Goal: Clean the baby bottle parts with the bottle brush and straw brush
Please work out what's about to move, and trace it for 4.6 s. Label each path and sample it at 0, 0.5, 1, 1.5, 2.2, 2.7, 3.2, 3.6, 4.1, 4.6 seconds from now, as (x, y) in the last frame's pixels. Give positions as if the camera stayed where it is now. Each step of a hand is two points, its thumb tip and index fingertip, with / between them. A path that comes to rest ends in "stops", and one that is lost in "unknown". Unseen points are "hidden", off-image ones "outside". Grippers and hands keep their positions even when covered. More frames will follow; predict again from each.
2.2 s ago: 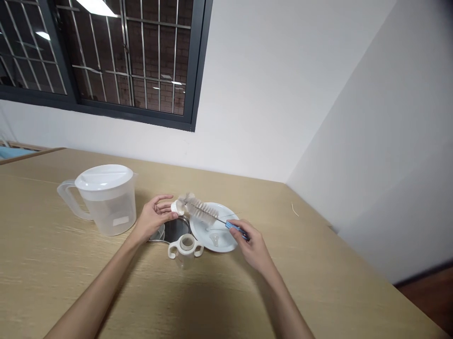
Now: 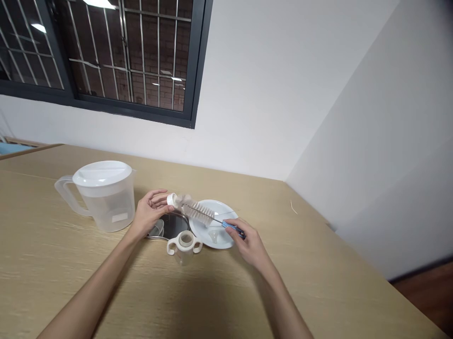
bottle brush with blue handle: (210, 218) (211, 217) (213, 216) (219, 212) (219, 211) (214, 216) stops
left hand: (174, 208)/(167, 192) (178, 210)/(170, 195) (178, 212)/(172, 196) (175, 208)/(169, 193) (174, 209)/(169, 193) (177, 212)/(170, 192) (179, 213)/(173, 196) stops
right hand: (228, 227)/(223, 223) (229, 226)/(224, 223) (231, 225)/(227, 221) (236, 223)/(232, 218) (238, 222)/(234, 217) (232, 225)/(228, 220) stops

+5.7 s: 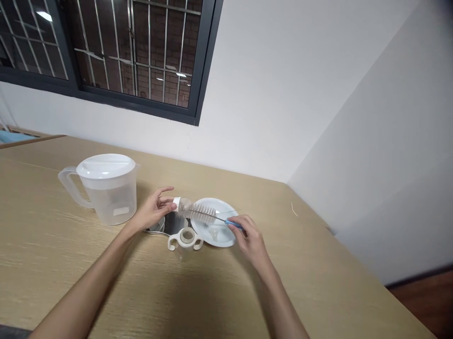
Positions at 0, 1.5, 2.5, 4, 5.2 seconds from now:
bottle brush with blue handle: (212, 217) (227, 205) stops
white bottle collar ring: (177, 204) (169, 197) (164, 216) (166, 212) (168, 214)
left hand: (176, 205)/(174, 190) (172, 202)/(170, 191) (165, 221)/(169, 213) (164, 218)/(168, 209) (170, 215)/(170, 209)
right hand: (232, 226)/(228, 222) (242, 219)/(238, 215) stops

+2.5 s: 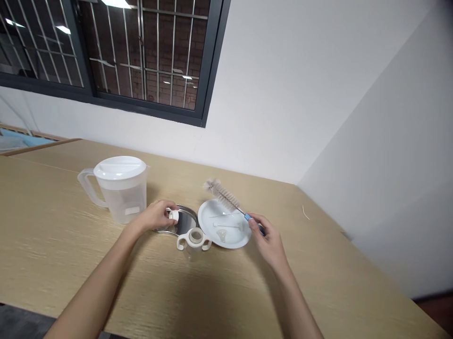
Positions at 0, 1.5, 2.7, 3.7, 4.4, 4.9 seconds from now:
bottle brush with blue handle: (234, 206) (234, 208) (234, 208) (270, 198) stops
clear silicone bottle nipple: (222, 234) (222, 234) (222, 234) (222, 234) (222, 234) (228, 221)
left hand: (174, 221)/(178, 213) (173, 218)/(177, 209) (179, 215)/(179, 209) (229, 221)/(219, 222) (229, 236)/(225, 231) (235, 230)/(236, 216)
right hand: (250, 220)/(246, 216) (249, 221)/(245, 217) (250, 220)/(245, 217) (280, 214)/(275, 212) stops

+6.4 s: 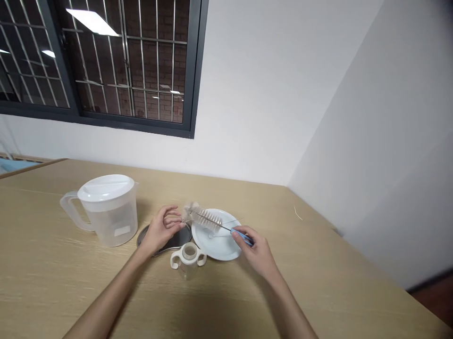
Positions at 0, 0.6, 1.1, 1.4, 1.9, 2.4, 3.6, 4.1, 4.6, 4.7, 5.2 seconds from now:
clear silicone bottle nipple: (183, 218) (181, 218) (181, 216) (181, 216) (183, 218) (180, 214) (180, 209) (180, 209) (182, 208) (182, 209) (181, 213)
left hand: (184, 223)/(177, 208) (182, 222)/(177, 210) (180, 220)/(175, 209) (180, 220)/(175, 208) (182, 222)/(176, 209) (180, 218)/(177, 210) (179, 216)/(175, 212) (179, 215)/(174, 213) (179, 216)/(176, 213) (178, 215)/(176, 212) (180, 218)/(178, 209)

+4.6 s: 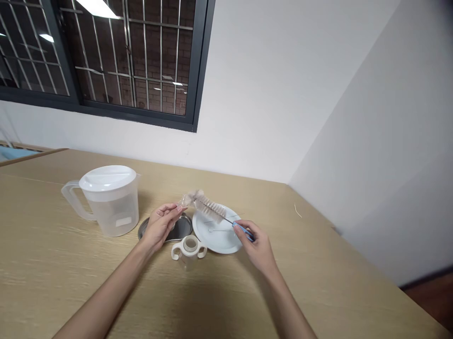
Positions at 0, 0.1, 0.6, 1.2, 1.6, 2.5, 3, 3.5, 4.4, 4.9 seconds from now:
clear silicone bottle nipple: (184, 202) (184, 202) (183, 206) (185, 210) stops

